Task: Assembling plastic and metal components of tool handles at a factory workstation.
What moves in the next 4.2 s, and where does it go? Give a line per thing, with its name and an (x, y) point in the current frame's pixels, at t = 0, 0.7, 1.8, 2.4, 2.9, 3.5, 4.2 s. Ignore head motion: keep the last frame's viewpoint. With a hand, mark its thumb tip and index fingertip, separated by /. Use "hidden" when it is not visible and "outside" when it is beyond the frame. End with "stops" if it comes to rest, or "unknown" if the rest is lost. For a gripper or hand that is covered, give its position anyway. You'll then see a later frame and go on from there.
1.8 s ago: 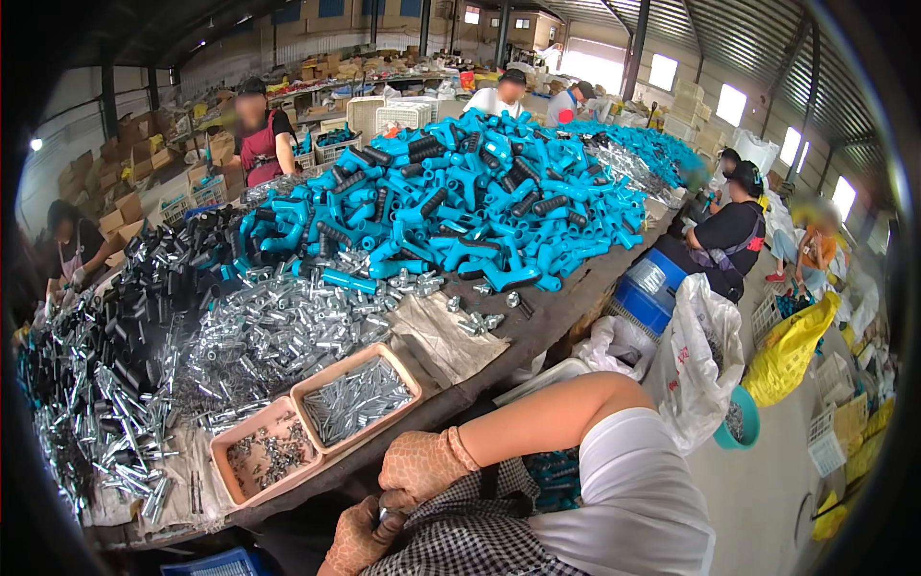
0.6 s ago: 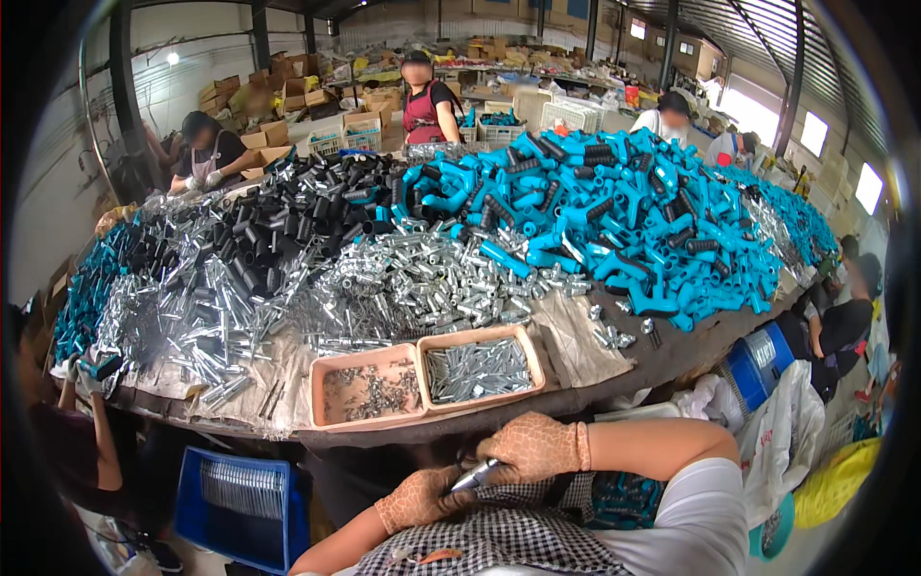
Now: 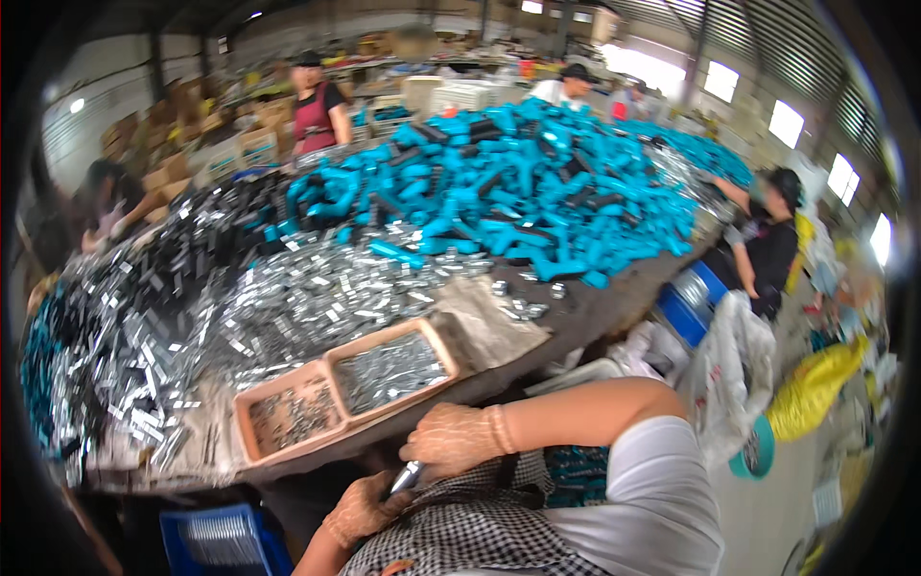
teal and black spray gun handle: (393, 492) (359, 527) (339, 503) (361, 479) (354, 476) (366, 485) (379, 495)
silver metal nozzle: (409, 474) (402, 490) (466, 329) hidden hidden hidden hidden
silver metal nozzle: hidden hidden hidden hidden (390, 325) (387, 394) (387, 476)
left hand: (415, 494)/(404, 487) (383, 491)/(397, 514) (348, 490)/(367, 493) (370, 479)/(375, 484) (359, 465)/(374, 462) (389, 485)/(389, 469) (394, 480)/(396, 474)
right hand: (428, 474)/(427, 455) (426, 484)/(404, 464) (458, 343)/(460, 325) (426, 284)/(424, 277) (388, 343)/(383, 328) (376, 481)/(387, 455) (396, 486)/(398, 460)

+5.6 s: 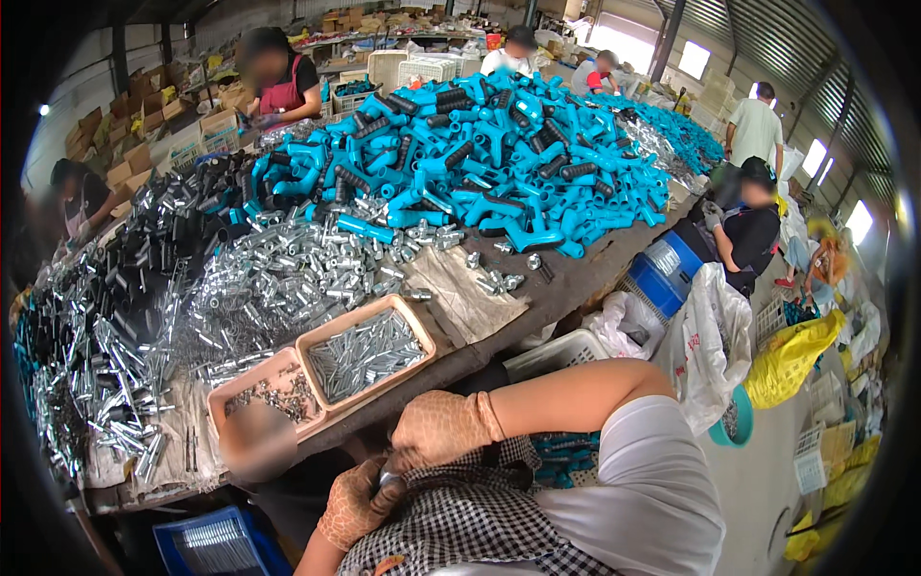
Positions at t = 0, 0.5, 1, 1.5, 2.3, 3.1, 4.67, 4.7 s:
teal and black spray gun handle: (384, 485) (385, 480) (379, 482) (378, 444) (428, 454) hidden hidden hidden
silver metal nozzle: (390, 472) (412, 448) (407, 451) (298, 470) hidden hidden hidden hidden
left hand: (408, 483)/(389, 462) (415, 477)/(400, 455) (408, 476)/(393, 454) (315, 447)/(328, 439) (410, 432)/(423, 426) (407, 473)/(402, 472) (430, 464)/(438, 448) (429, 466)/(437, 449)
right hand: (399, 476)/(405, 454) (408, 467)/(433, 441) (411, 466)/(423, 440) (416, 447)/(394, 434) (395, 428)/(398, 429) (357, 456)/(350, 443) (541, 483)/(536, 478) (541, 473)/(536, 467)

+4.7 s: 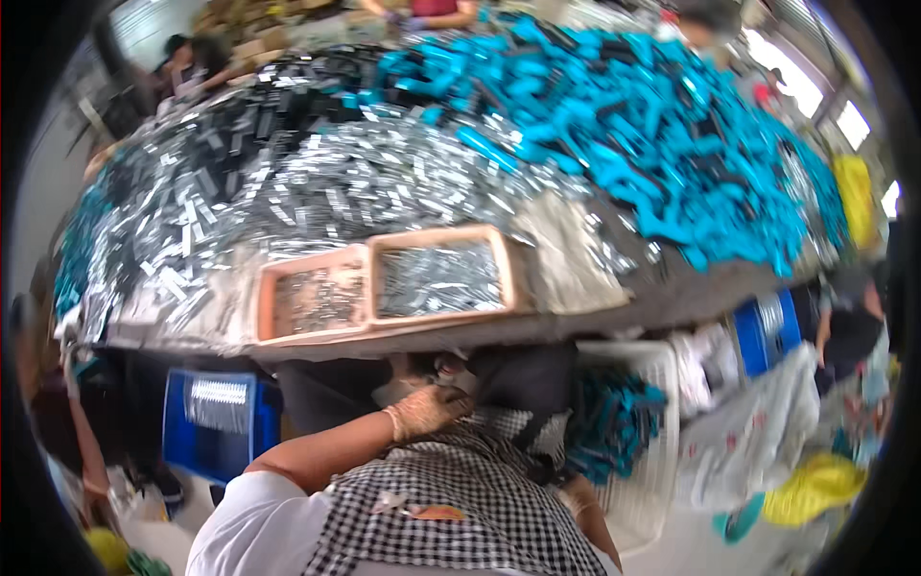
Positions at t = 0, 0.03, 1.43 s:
left hand: (451, 417)/(467, 403) (449, 418)/(464, 404) (207, 245)/(207, 245)
right hand: (551, 475)/(550, 466) (556, 465)/(555, 456) (514, 118)/(523, 93)

